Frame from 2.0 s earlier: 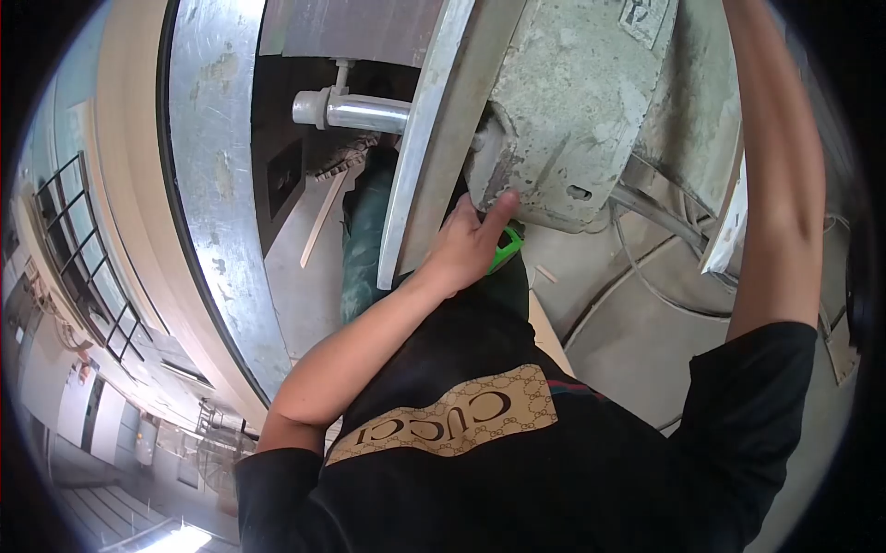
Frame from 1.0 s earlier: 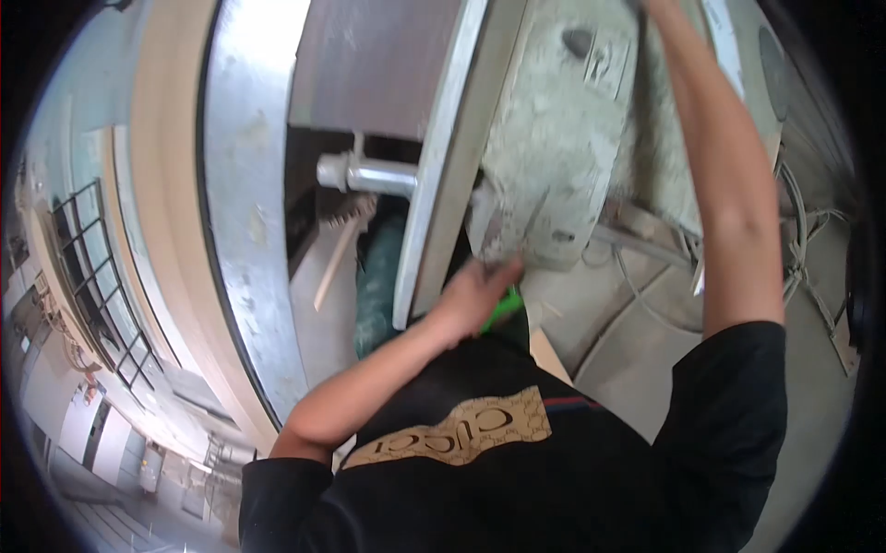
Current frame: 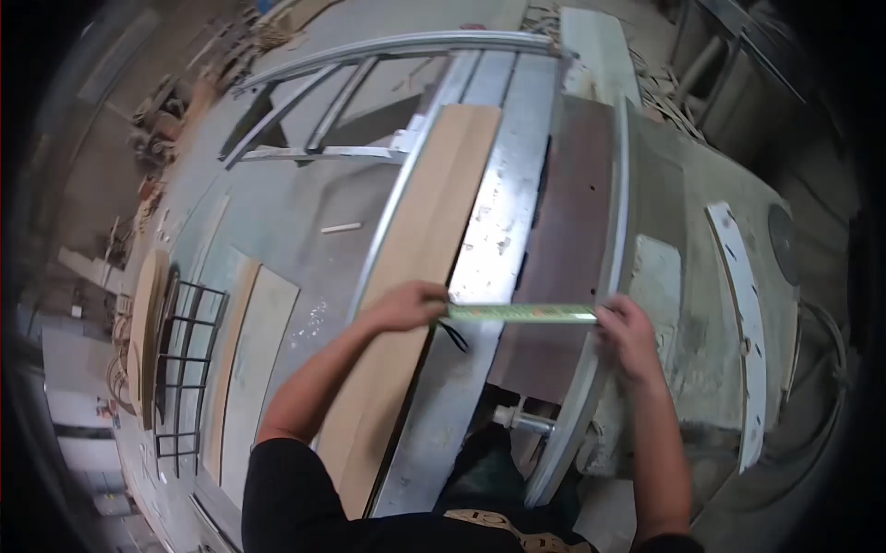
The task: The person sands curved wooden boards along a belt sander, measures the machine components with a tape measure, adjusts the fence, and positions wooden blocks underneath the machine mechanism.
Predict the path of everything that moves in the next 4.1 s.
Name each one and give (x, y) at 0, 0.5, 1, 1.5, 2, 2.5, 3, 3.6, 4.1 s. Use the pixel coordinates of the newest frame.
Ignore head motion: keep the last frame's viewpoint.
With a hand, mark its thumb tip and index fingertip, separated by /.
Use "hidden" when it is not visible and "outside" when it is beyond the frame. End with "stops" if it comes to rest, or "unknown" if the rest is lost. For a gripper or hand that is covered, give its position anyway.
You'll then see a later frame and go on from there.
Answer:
green tape measure: (435, 307) (453, 213) (491, 193) stops
metal saw fence with carriage: (613, 297) (611, 287) (608, 280) (609, 279) (609, 277) (608, 275) (607, 274) (606, 273) hidden
left hand: (442, 308)/(444, 305) (463, 212)/(456, 211) (505, 189)/(497, 190) (491, 188)/(501, 191) (498, 191)/(492, 193) (487, 186)/(501, 187) (499, 188)/(502, 189) stops
right hand: (596, 310)/(594, 306) (601, 169)/(630, 155) (591, 166)/(624, 160) stops

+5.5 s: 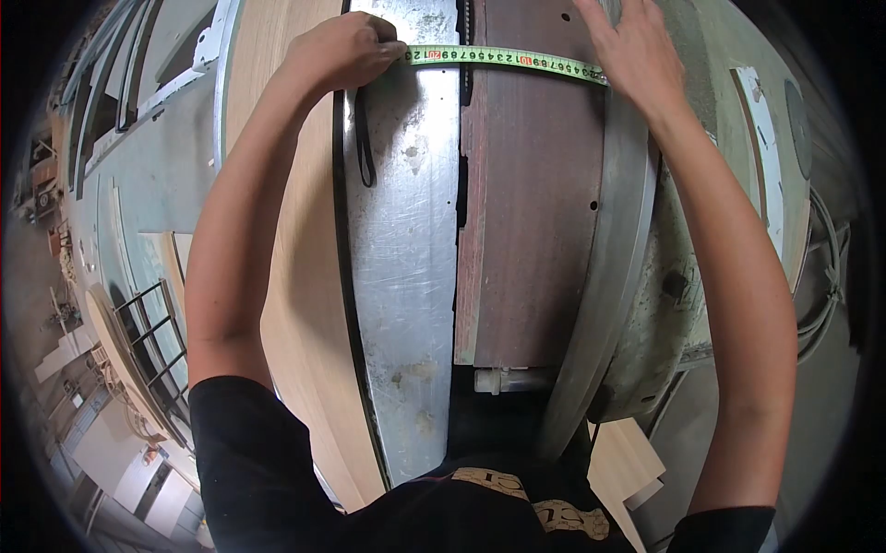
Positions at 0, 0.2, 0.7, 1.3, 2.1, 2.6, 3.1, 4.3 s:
green tape measure: (378, 59) (377, 59) (377, 58) (339, 352) (649, 293) (732, 266) stops
metal saw fence with carriage: hidden hidden (628, 198) (615, 257) stops
long white tapered board: (766, 167) (766, 167) (766, 167) (766, 167) (777, 274) (776, 329) (648, 544) outside
left hand: (394, 44)/(386, 43) (397, 45)/(390, 43) (398, 45)/(386, 45) (387, 334)/(335, 304) (742, 275)/(751, 259) (656, 504)/(664, 491) outside/(682, 551) (522, 541)/(479, 523)

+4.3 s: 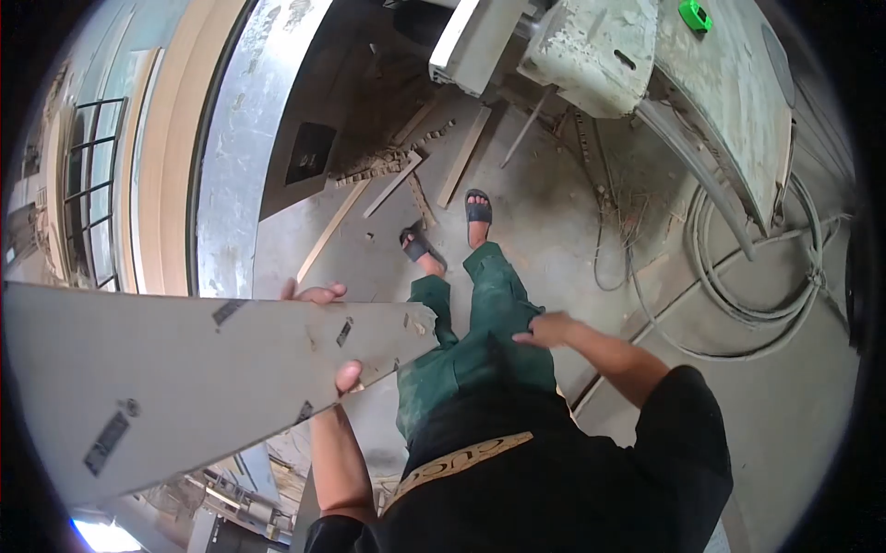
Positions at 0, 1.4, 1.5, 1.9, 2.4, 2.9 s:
long white tapered board: (208, 380) (324, 247) (328, 246) (339, 235) (343, 217) (459, 263)
short pale wooden strip: (393, 184) (410, 171) (427, 164) (460, 155) (458, 157) (456, 179)
left hand: (362, 368)/(283, 283) (397, 267)/(379, 243) (398, 267)/(381, 242) (414, 259)/(397, 235) (424, 270)/(418, 254) (450, 303)/(437, 265)
right hand: (515, 337)/(539, 337) (414, 159)/(420, 161) (432, 150)/(436, 154) (465, 142)/(470, 146) (452, 149)/(466, 146) (439, 298)/(450, 272)

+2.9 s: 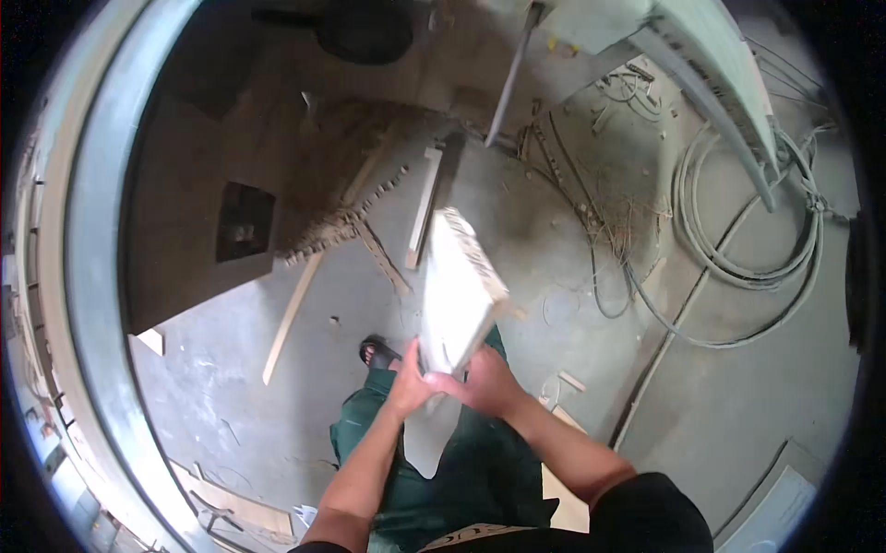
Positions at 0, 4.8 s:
long white tapered board: (451, 325) (473, 125)
left hand: (449, 383)/(420, 336) outside
right hand: (435, 380)/(442, 338) (446, 129)/(464, 145)

